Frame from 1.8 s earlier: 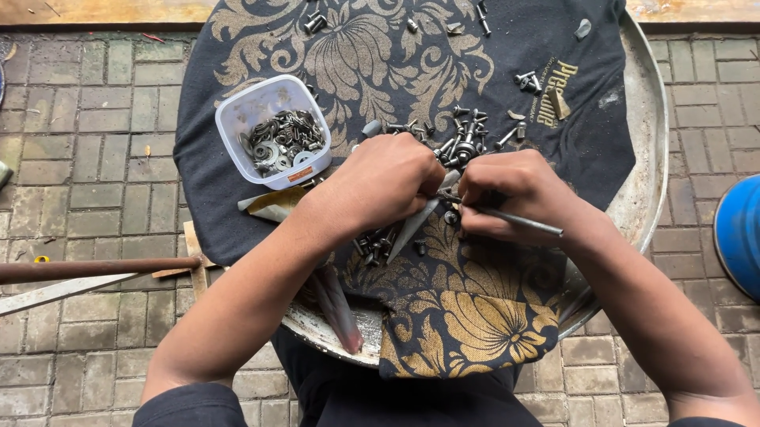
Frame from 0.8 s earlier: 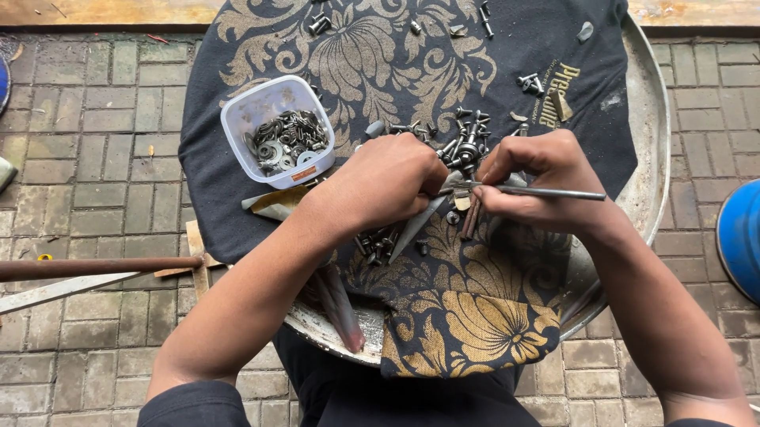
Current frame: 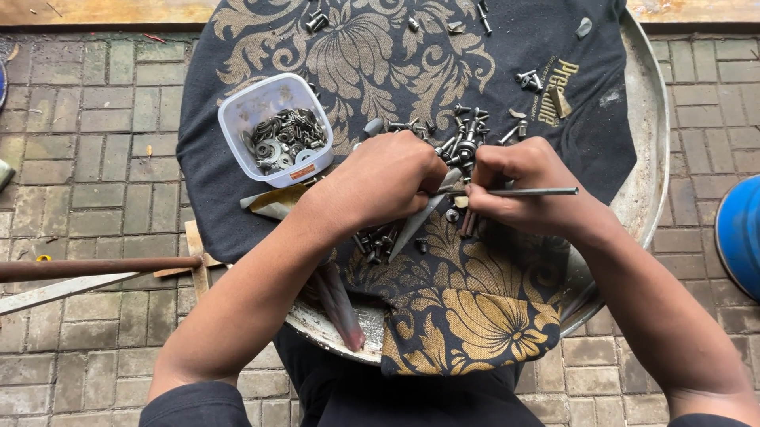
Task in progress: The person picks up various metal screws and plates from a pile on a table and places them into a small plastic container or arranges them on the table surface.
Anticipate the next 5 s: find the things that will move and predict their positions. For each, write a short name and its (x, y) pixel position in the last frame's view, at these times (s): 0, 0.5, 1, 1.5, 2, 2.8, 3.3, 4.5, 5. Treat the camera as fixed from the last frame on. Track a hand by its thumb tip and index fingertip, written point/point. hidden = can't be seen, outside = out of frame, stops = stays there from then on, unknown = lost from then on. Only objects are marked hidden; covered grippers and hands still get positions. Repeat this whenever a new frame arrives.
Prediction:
thin gray metal rod tool: (513, 192) (512, 203) (511, 205) (513, 204) (516, 200) (518, 189) (524, 167) (526, 136) (496, 158)
left hand: (423, 194)/(434, 191) (422, 193)/(432, 191) (423, 194)/(432, 192) (418, 186)/(423, 189) (420, 176)/(422, 185) (421, 178)/(424, 183) stops
right hand: (460, 186)/(488, 197) (455, 198)/(485, 205) (450, 195)/(482, 204) (451, 196)/(486, 203) (455, 188)/(485, 200) (462, 177)/(479, 177) (478, 165)/(477, 159) (476, 145)/(473, 153) (465, 164)/(464, 168)

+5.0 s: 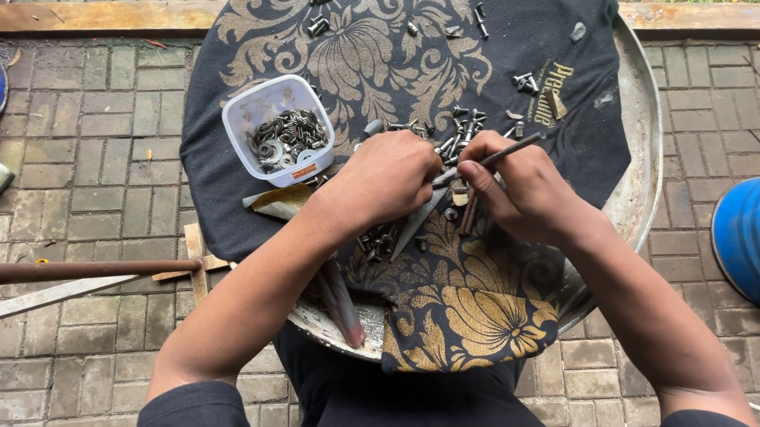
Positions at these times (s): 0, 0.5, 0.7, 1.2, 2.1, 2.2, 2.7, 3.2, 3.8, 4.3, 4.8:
thin gray metal rod tool: (494, 158) (486, 164) (491, 163) (485, 167) (489, 167) (493, 164) (487, 175) (487, 186) (486, 186) (491, 181) (492, 178)
right hand: (464, 164)/(463, 168) (463, 171)/(461, 176) (461, 166)/(460, 169) (457, 177)/(455, 178) (458, 174)/(464, 179) (462, 169)/(463, 172) (458, 178)/(458, 187) (460, 188)/(462, 190) (457, 191)/(460, 189) (461, 185)/(467, 184) (462, 181)/(468, 180)

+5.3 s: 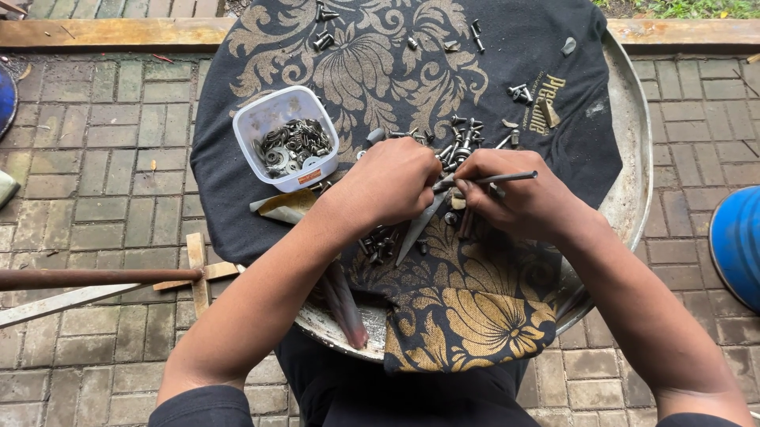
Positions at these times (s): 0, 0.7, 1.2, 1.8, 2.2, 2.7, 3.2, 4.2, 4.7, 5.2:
thin gray metal rod tool: (489, 180) (490, 179) (486, 181) (487, 181) (495, 171) (495, 171) (493, 179) (488, 181) (487, 186) (491, 196)
right hand: (459, 186)/(462, 183) (458, 182)/(462, 187) (457, 182)/(467, 188) (457, 183)/(467, 191) (464, 169)/(470, 176) (466, 168)/(471, 175) (460, 176)/(457, 180) (460, 173)/(461, 180) (462, 174)/(462, 183) (456, 197)/(466, 202)

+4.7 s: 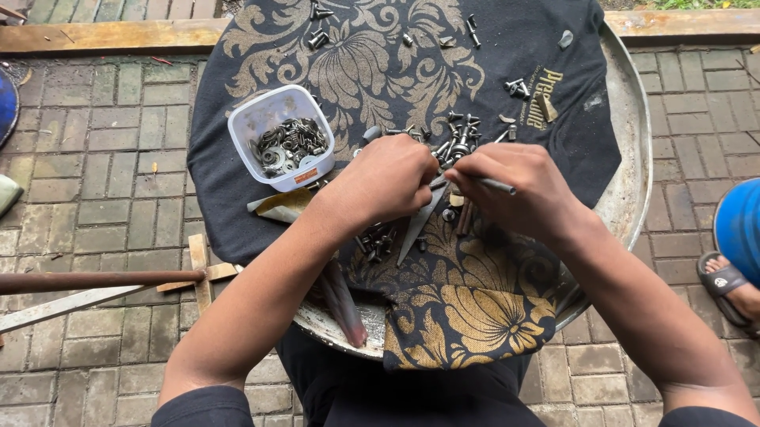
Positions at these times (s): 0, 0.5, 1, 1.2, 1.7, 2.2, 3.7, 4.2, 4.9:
thin gray metal rod tool: (483, 181) (488, 191) (489, 193) (491, 197) (491, 197) (493, 191) (496, 190) (497, 190) (500, 176)
right hand: (458, 169)/(458, 179) (453, 192)/(463, 197) (451, 192)/(456, 195) (452, 195)/(459, 200) (455, 192)/(455, 197) (456, 196)/(462, 200) (459, 197)/(462, 200) (459, 195)/(461, 197) (458, 182)/(464, 188)

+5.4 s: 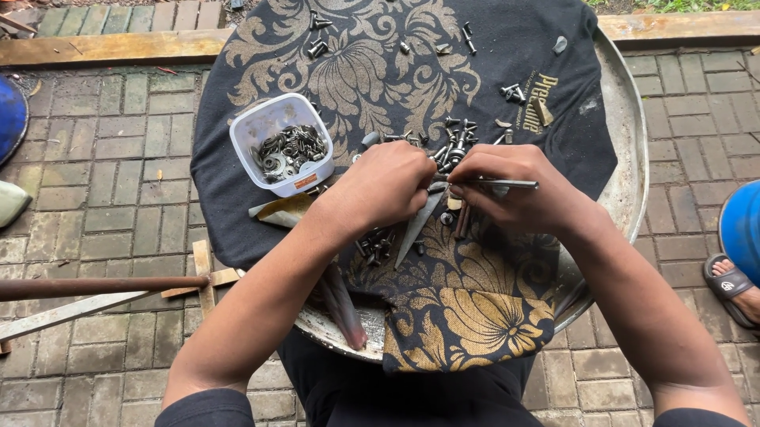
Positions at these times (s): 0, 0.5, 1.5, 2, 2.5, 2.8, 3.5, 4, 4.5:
thin gray metal rod tool: (490, 183) (496, 202) (497, 203) (494, 204) (493, 202) (495, 202) (500, 197) (495, 202) (495, 201)
right hand: (452, 188)/(453, 186) (462, 201)/(461, 205) (464, 203)/(462, 208) (456, 200)/(460, 206) (459, 202)/(460, 208) (460, 199)/(461, 205) (459, 192)/(459, 196) (459, 202)/(458, 204) (457, 198)/(459, 203)

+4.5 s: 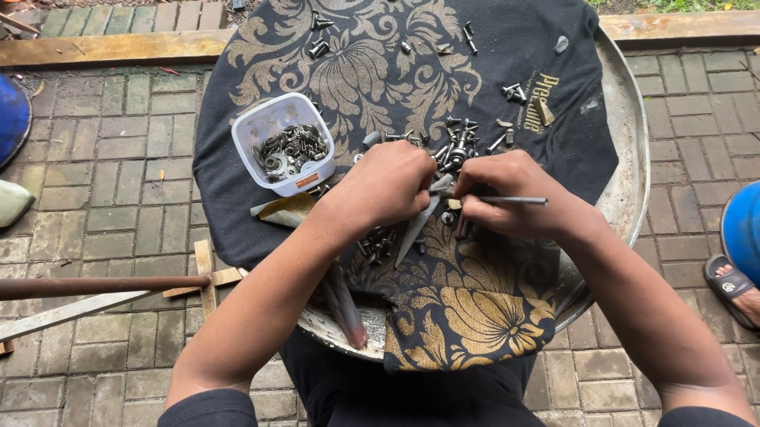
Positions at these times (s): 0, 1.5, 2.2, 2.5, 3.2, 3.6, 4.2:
thin gray metal rod tool: (498, 199) (481, 121) hidden hidden hidden hidden hidden
right hand: (459, 197)/(461, 201) (514, 84)/(483, 125) (495, 109)/(481, 150) (512, 102)/(506, 144) (487, 132)/(494, 160) (485, 128)/(496, 156) (480, 131)/(492, 160)

